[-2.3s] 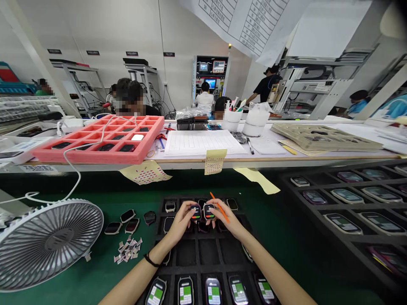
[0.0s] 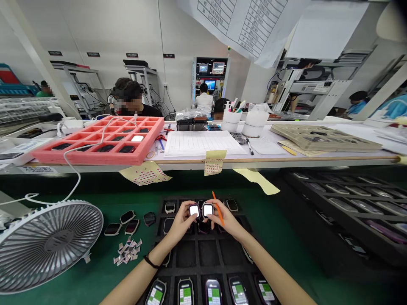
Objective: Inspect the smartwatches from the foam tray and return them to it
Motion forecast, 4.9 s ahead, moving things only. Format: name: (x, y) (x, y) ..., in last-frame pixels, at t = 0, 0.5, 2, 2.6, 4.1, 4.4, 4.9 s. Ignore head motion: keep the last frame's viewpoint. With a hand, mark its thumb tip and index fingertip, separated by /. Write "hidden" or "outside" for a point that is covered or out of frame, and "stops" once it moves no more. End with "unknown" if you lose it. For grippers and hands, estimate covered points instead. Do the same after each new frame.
right hand: (207, 215)/(207, 204) (210, 208)/(209, 207) stops

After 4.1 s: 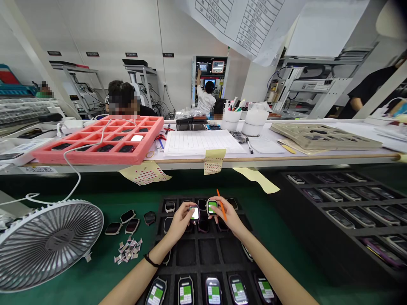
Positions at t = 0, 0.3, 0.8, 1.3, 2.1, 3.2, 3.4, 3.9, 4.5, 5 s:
purple smartwatch: (194, 213) (194, 215) (192, 214) (196, 214) (196, 211) (201, 219) (199, 220) (197, 221) (194, 217) (195, 218)
silver smartwatch: (212, 208) (213, 208) (213, 210) (213, 209) (213, 209) (208, 219) (206, 220) (205, 219) stops
orange plastic stick: (222, 205) (222, 205) (222, 205) (221, 205) (223, 204) (218, 217) (216, 217) (212, 219) (231, 214) (229, 218)
left hand: (196, 208)/(196, 207) (197, 210)/(196, 208) (197, 210)/(194, 209) (201, 216)/(198, 208) (201, 219)/(197, 204) (206, 224)/(207, 210) (205, 225)/(207, 211) (206, 228)/(206, 210) (202, 224)/(201, 206) (200, 224)/(200, 206)
right hand: (210, 206)/(210, 201) (209, 207)/(210, 202) (211, 206)/(210, 203) (210, 206)/(210, 203) (212, 203)/(210, 202) (206, 222)/(199, 211) (204, 223)/(199, 211) (201, 219)/(198, 211) (225, 202)/(213, 216) (224, 207)/(211, 217)

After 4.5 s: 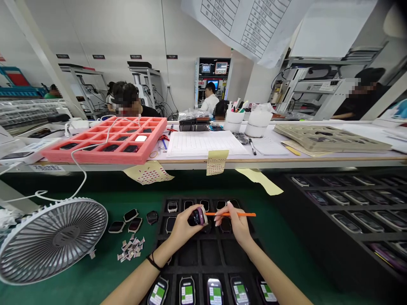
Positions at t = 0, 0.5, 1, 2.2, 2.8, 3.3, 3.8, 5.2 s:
purple smartwatch: (196, 217) (197, 218) (198, 218) (196, 250) (185, 253) stops
silver smartwatch: (204, 216) (205, 217) (205, 217) (210, 251) stops
silver smartwatch: hidden hidden hidden (254, 255) (252, 254) (239, 227) (208, 217) (209, 212)
silver smartwatch: (158, 292) (158, 292) (158, 292) (158, 292) (159, 290) (157, 293) (155, 297) (195, 217)
orange plastic stick: (234, 214) (231, 219) (230, 219) (265, 241) (258, 247) (251, 220) hidden (220, 209)
left hand: (204, 224)/(203, 206) (202, 224)/(202, 207) (203, 225)/(204, 207) (203, 267)/(202, 243) outside/(166, 284) unknown
right hand: (228, 203)/(216, 217) (227, 207)/(213, 218) (225, 208)/(211, 220) (254, 233)/(252, 243) (248, 242)/(243, 247) (239, 215)/(230, 215) (208, 207)/(202, 206) (212, 211)/(206, 203)

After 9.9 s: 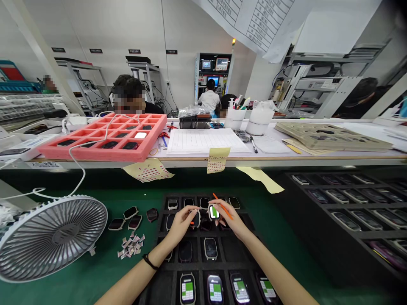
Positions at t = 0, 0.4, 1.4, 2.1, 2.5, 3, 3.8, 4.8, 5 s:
silver smartwatch: (214, 212) (210, 209) (215, 209) (214, 210) (218, 210) (214, 208) (210, 207) (206, 215) (209, 216)
orange plastic stick: (223, 207) (220, 208) (223, 206) (222, 207) (224, 205) (224, 205) (219, 206) (212, 216) (213, 212)
left hand: (198, 210)/(201, 210) (202, 218)/(200, 205) (201, 216)/(200, 203) (201, 216)/(200, 204) (201, 216)/(200, 205) (201, 217)/(198, 203) (200, 220)/(197, 203) (201, 220)/(201, 204) (203, 226)/(205, 208)
right hand: (214, 206)/(209, 205) (209, 213)/(207, 201) (210, 210)/(210, 202) (213, 205)/(208, 202) (214, 203)/(212, 203) (215, 203)/(210, 198) (210, 212)/(208, 197) (204, 217)/(198, 209) (206, 212)/(200, 206)

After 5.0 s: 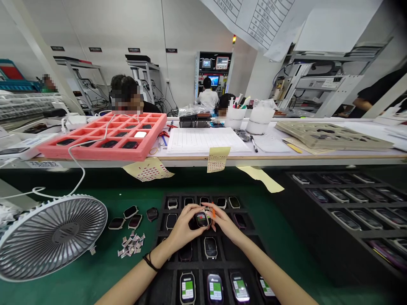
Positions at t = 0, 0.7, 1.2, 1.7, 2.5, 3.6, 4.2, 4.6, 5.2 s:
silver smartwatch: (201, 219) (198, 213) (195, 211) (196, 213) (198, 210) (195, 214) (196, 212) (194, 215) (194, 209)
left hand: (203, 225)/(205, 207) (201, 221)/(200, 202) (196, 208)/(198, 200) (199, 212)/(199, 202) (201, 215)/(199, 200) (199, 213)/(199, 205) (196, 208)/(199, 202) (196, 208)/(199, 206) (197, 210)/(196, 200)

